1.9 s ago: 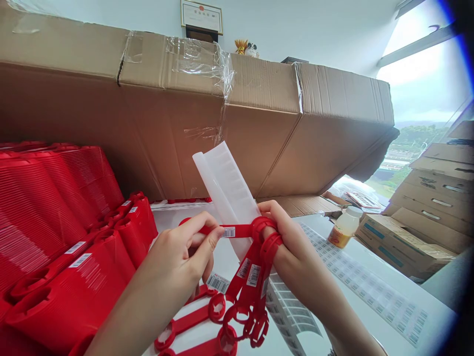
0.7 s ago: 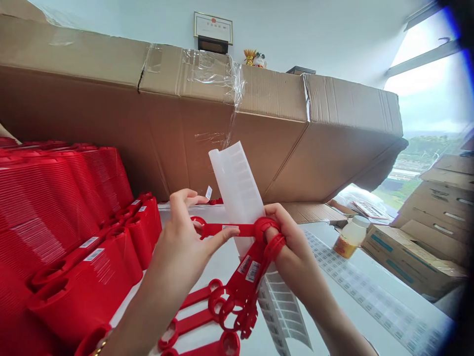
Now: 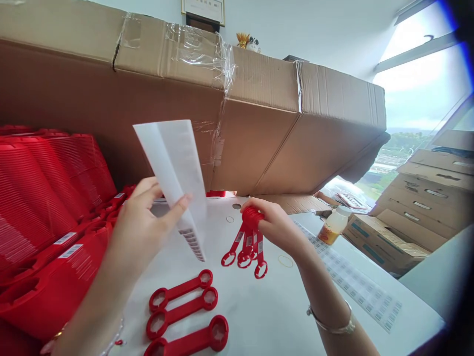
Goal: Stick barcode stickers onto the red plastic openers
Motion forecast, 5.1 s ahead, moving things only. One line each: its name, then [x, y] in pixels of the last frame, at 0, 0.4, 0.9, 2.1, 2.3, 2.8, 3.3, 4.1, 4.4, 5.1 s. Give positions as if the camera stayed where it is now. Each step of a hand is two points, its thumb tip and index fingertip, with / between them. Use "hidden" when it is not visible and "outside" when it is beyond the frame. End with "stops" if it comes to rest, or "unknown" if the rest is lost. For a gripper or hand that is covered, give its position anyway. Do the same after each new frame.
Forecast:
folded white barcode sticker sheet: [180, 188] [150, 174] hidden [146, 168] [146, 168] [151, 171] [153, 172] [160, 181] stops
bunch of red plastic openers: [248, 242] [231, 232] [240, 256] [243, 238] [243, 239] [241, 240] [240, 238] [240, 239] [240, 240] [237, 245]
left hand: [192, 189]/[190, 194] [165, 188]/[163, 179] unknown
right hand: [258, 224]/[242, 220] [239, 221]/[233, 221] [247, 242]/[247, 240] [250, 243]/[251, 240] [250, 243]/[251, 239] [257, 247]/[251, 242] [256, 249]/[248, 240] [255, 246]/[240, 238] [256, 246]/[240, 240] [254, 248]/[233, 242]

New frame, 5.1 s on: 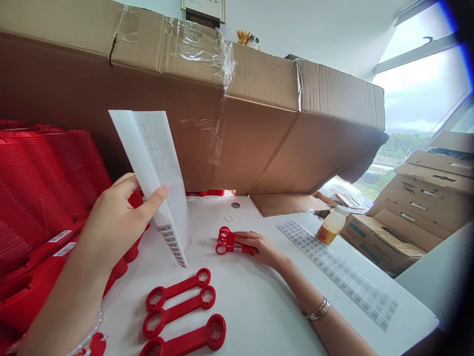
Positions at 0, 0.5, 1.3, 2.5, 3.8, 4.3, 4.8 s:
folded white barcode sticker sheet: [159, 180] [158, 178] [158, 179] [160, 180] [214, 224] [262, 208] [259, 211]
left hand: [165, 187]/[165, 181] [164, 186]/[163, 181] [168, 185]/[168, 183] [170, 187]/[170, 183] [220, 207]/[220, 203] [183, 289]/[191, 287] [191, 287]/[187, 287]
right hand: [252, 247]/[232, 241] [246, 255]/[225, 247] [253, 249]/[234, 235] [251, 254]/[232, 237] [215, 238]/[210, 226] [256, 204]/[250, 199] [256, 207]/[250, 204]

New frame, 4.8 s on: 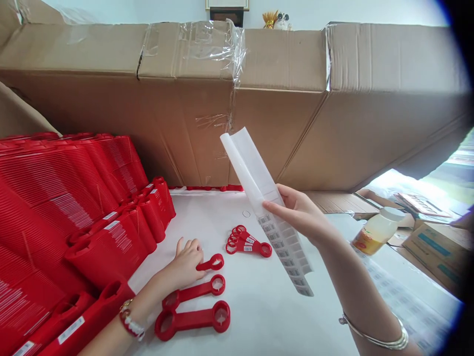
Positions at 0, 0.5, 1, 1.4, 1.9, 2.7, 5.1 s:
folded white barcode sticker sheet: [265, 206] [241, 225] [243, 232] [252, 230] [261, 226] [263, 225] hidden
red double-ring plastic opener: [200, 267] [213, 242] [223, 223] [226, 211] [235, 204] [237, 205] [198, 234]
small barcode sticker: hidden hidden hidden hidden [235, 205] [235, 209] [200, 233]
left hand: [204, 271]/[201, 270] [231, 248]/[231, 242] [227, 230]/[223, 238] [219, 214]/[217, 207] [234, 204]/[229, 208] [233, 206]/[232, 213] [203, 234]/[199, 232]
right hand: [260, 202]/[257, 198] [242, 215]/[237, 221] [237, 205]/[242, 217] [247, 195]/[250, 208] [261, 191]/[261, 205] [266, 191]/[261, 199] [267, 238]/[266, 226]

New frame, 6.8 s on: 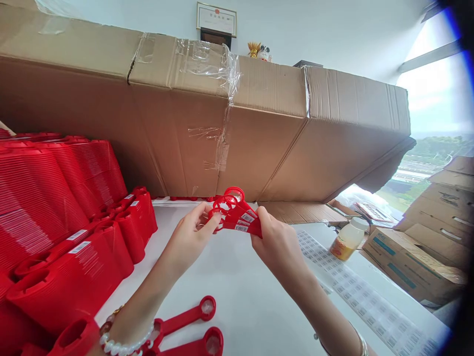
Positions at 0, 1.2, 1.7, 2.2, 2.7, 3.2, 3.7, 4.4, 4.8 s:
bunch of red plastic openers: [237, 215] [223, 225] [226, 223] [225, 223] [222, 229] [224, 229] [219, 237] [225, 239] [225, 240]
right hand: [262, 233]/[258, 230] [256, 238]/[246, 242] [257, 236]/[250, 242] [256, 236]/[248, 242] [254, 235]/[246, 243] [252, 237]/[247, 241] [229, 246]/[240, 254] [227, 247]/[239, 261] [228, 248]/[242, 262]

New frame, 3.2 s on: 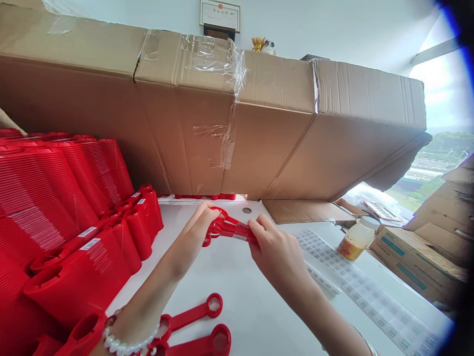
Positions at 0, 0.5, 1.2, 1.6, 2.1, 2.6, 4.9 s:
folded white barcode sticker sheet: [318, 278] [318, 278] [318, 278] [318, 278] [318, 278] [318, 278] [282, 253]
bunch of red plastic openers: [231, 227] [226, 235] [232, 238] [233, 238] [225, 231] [211, 245] hidden
left hand: [218, 207]/[225, 217] [213, 209]/[211, 209] [234, 231]/[228, 232] [241, 246]/[229, 235] [236, 231]/[221, 231] [203, 205]/[190, 205] [196, 232]/[192, 228]
right hand: [259, 235]/[254, 239] [236, 244]/[247, 253] [235, 246]/[247, 260] [236, 246]/[250, 261] [237, 237]/[231, 236] [219, 246]/[216, 251] [284, 243]/[286, 244]

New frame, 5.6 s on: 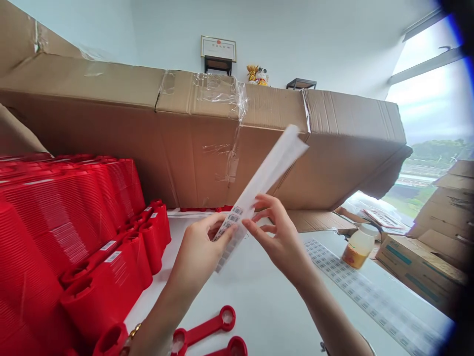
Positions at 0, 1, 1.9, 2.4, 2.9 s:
folded white barcode sticker sheet: [259, 193] [272, 199] [286, 196] [294, 196] [348, 166]
left hand: [243, 222]/[241, 223] [255, 238]/[250, 234] [255, 244]/[249, 240] [258, 252]/[252, 233] [223, 314]/[217, 304]
right hand: [243, 219]/[251, 202] [255, 211]/[250, 213] [266, 204]/[263, 206] [274, 200]/[272, 203] [303, 191]/[306, 190]

